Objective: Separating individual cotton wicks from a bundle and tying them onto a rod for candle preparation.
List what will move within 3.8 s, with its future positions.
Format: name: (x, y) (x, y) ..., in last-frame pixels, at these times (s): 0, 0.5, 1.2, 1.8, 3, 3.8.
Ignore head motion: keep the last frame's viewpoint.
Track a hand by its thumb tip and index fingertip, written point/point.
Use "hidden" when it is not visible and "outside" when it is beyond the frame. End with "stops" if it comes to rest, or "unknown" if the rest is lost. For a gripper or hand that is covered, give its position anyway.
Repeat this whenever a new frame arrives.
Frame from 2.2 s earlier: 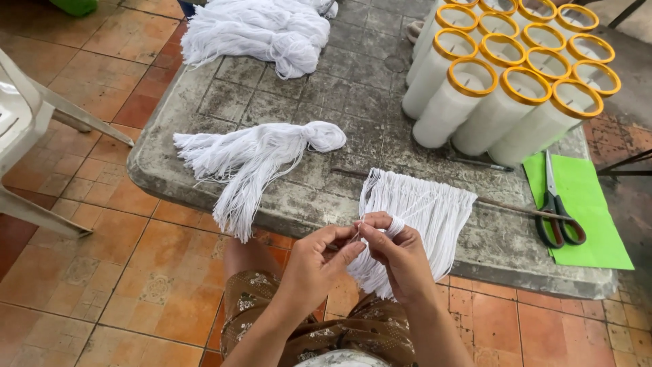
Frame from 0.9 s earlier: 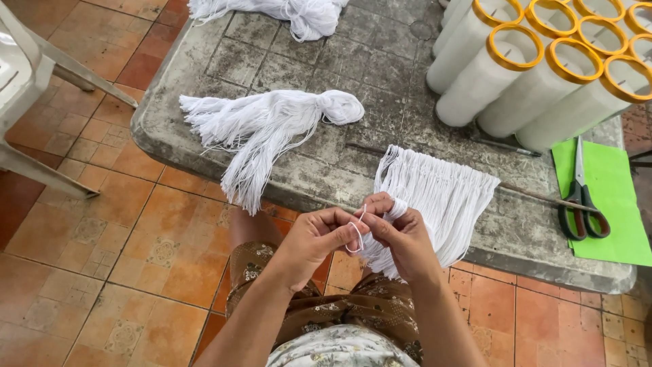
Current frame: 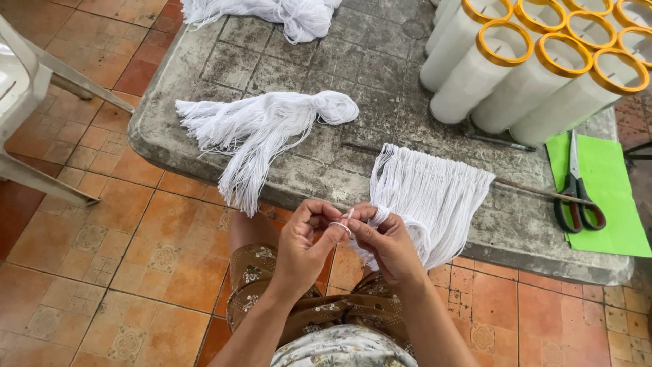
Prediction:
small looped bunch of white wicks: (380, 216) (379, 216) (422, 186) (503, 182) (373, 189) (435, 175)
single white wick strand: (341, 225) (338, 224) (354, 214) (377, 178) (341, 205) (358, 199)
left hand: (345, 225)/(339, 217) (337, 218)/(329, 212) (313, 232)/(316, 202) (292, 189)/(290, 192) (337, 207)/(336, 206) (332, 222)/(337, 223)
right hand: (346, 221)/(346, 220) (335, 221)/(339, 218) (365, 193)/(371, 192) (467, 165)/(473, 168) (346, 212)/(343, 203) (386, 194)/(396, 160)

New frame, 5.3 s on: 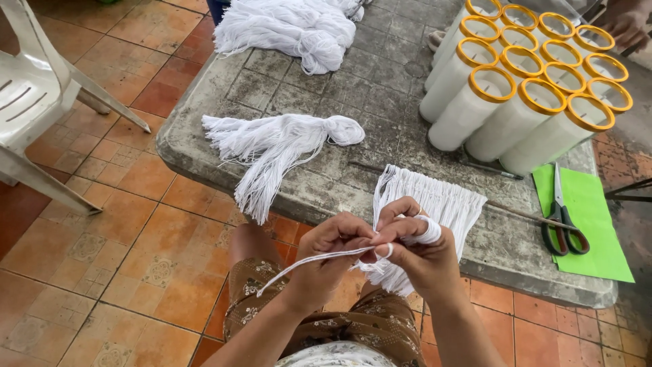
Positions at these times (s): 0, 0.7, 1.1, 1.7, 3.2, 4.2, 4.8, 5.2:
small looped bunch of white wicks: (429, 230) (455, 220) (433, 222) (425, 211) (397, 220) (404, 221) (402, 222) (396, 217)
single white wick strand: (321, 258) (360, 274) (336, 282) (368, 237) (368, 222) (362, 214) (363, 217) (365, 223)
left hand: (368, 245)/(372, 241) (386, 241)/(387, 244) (382, 230)/(386, 222) (402, 299)/(399, 297) (361, 212)/(361, 219) (363, 212)/(349, 206) (363, 212)/(350, 197) (364, 213)/(353, 199)
right hand: (375, 249)/(376, 243) (407, 222)/(407, 214) (399, 232)/(398, 233) (392, 207)/(390, 208) (378, 215)/(374, 230) (368, 216)/(367, 219) (370, 220)/(366, 222) (370, 223)/(363, 220)

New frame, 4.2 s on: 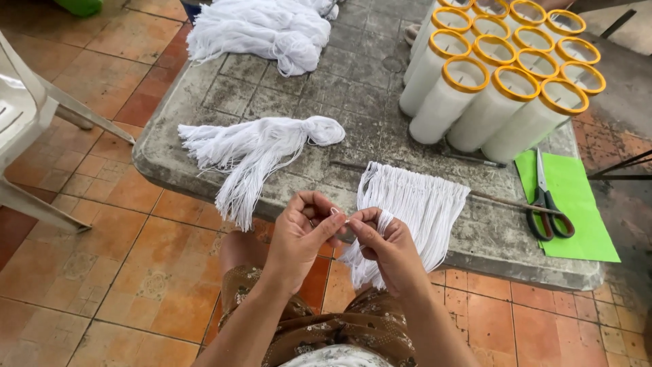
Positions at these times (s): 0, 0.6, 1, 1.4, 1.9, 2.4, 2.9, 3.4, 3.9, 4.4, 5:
small looped bunch of white wicks: (384, 221) (383, 223) (376, 218) (389, 217) (350, 227) (341, 198) (360, 141) (395, 266) (427, 149) (364, 176) (324, 182)
single white wick strand: hidden hidden hidden hidden hidden hidden (320, 148) (328, 186) (353, 169) (323, 187) (306, 192)
left hand: (341, 215)/(328, 209) (341, 215)/(329, 201) (343, 216)/(332, 203) (345, 231)/(339, 217) (339, 201)/(336, 196) (341, 199)/(333, 198) (314, 163)/(310, 160) (296, 145)/(306, 136) (310, 176)/(327, 166) (302, 188)/(301, 184) (293, 201)/(290, 199)
right hand: (346, 219)/(347, 222) (350, 222)/(347, 225) (349, 226)/(344, 222) (347, 224)/(355, 222) (351, 207)/(351, 219) (344, 176)/(334, 179) (327, 154)/(336, 143) (351, 211)/(339, 206) (406, 153)/(402, 134) (339, 191)/(341, 182) (305, 200)/(305, 186)

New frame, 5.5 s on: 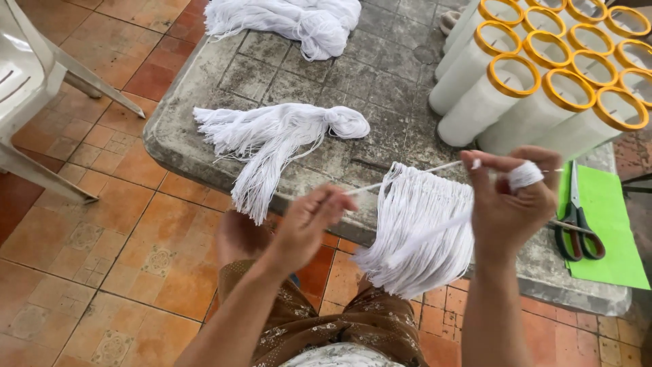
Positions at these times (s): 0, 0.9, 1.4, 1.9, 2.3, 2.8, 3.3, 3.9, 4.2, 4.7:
small looped bunch of white wicks: (524, 175) (388, 196) (419, 220) (421, 216) (414, 218) (415, 228) (400, 214) (398, 215) (393, 217) (398, 222)
single white wick strand: (407, 177) (343, 208) (327, 282) (381, 216) (379, 215) (375, 211) (368, 217) (362, 222) (359, 215) (354, 213)
left hand: (340, 201)/(354, 212) (338, 223)/(343, 231) (377, 228)/(374, 212) (386, 227)/(374, 220) (376, 217)/(373, 218) (372, 215)/(368, 217) (359, 212)/(349, 215) (360, 217)/(354, 216) (351, 210)/(340, 207) (338, 206)/(333, 201)
right hand: (466, 149)/(482, 156) (336, 202)/(335, 191) (378, 228)/(375, 224) (382, 213)/(383, 211) (386, 221)/(382, 223) (378, 222)/(379, 219) (383, 219)/(378, 220) (380, 216)/(375, 218) (373, 218)/(370, 218) (370, 219)/(369, 223)

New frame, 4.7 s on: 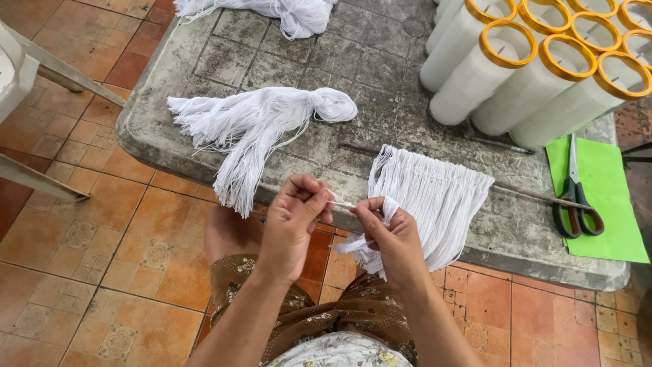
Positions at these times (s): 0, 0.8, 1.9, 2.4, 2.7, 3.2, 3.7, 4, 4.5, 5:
knotted bundle of white wicks: (260, 119) (260, 119) (260, 119) (260, 119) (260, 119) (260, 119) (254, 123) (252, 124) (247, 122) (241, 115)
small looped bunch of white wicks: (388, 210) (366, 223) (396, 206) (389, 211) (387, 205) (415, 171) (372, 133) (342, 135) (333, 139) (509, 306)
single white wick strand: (341, 202) (355, 202) (349, 213) (355, 198) (352, 216) hidden hidden hidden hidden hidden
left hand: (324, 195)/(318, 191) (339, 197)/(340, 194) (339, 207)/(341, 210) (352, 204)/(351, 208) (354, 211)/(355, 212) (335, 151)/(328, 155) (313, 122)/(309, 112) (306, 117)/(311, 112) (303, 141)/(303, 117) (288, 110)/(295, 108)
right hand: (358, 208)/(358, 211) (385, 197)/(385, 209) (349, 218)/(360, 183) (351, 229)/(354, 194) (359, 204)/(355, 214) (457, 125)/(455, 149) (331, 144)/(335, 133) (314, 154)/(317, 139) (309, 142)/(313, 137) (466, 294)/(472, 292)

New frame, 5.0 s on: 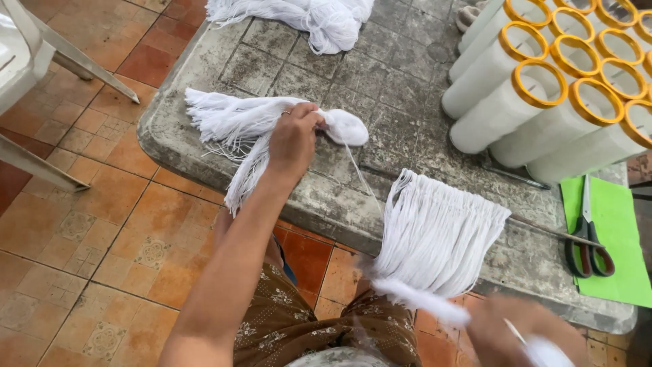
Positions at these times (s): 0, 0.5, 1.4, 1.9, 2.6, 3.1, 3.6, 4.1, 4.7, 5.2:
knotted bundle of white wicks: (267, 126) (279, 131) stops
small looped bunch of white wicks: (540, 352) (441, 184) (496, 181) (475, 161) (476, 146) (501, 159) (510, 163) (514, 176) (395, 236) (387, 250)
single white wick strand: (369, 189) (394, 229) (391, 198) (383, 235) (391, 157) (397, 171) (418, 196) (395, 192) (358, 226) (369, 241)
left hand: (313, 125)/(320, 124) (400, 201)/(416, 204) (342, 183)/(344, 179) (389, 168)/(404, 156) (340, 158)/(346, 146) (314, 182)/(317, 178) (352, 233)/(346, 229) (333, 213)/(320, 202) (342, 222)/(352, 211) (366, 246)/(364, 251)
right hand: (495, 334)/(501, 333) (397, 189)/(408, 182) (464, 177)/(467, 177) (435, 159)/(444, 159) (443, 138)/(450, 141) (472, 146)/(480, 151) (486, 148)/(490, 152) (491, 163)/(478, 165) (375, 245)/(364, 251) (362, 258)/(355, 260)

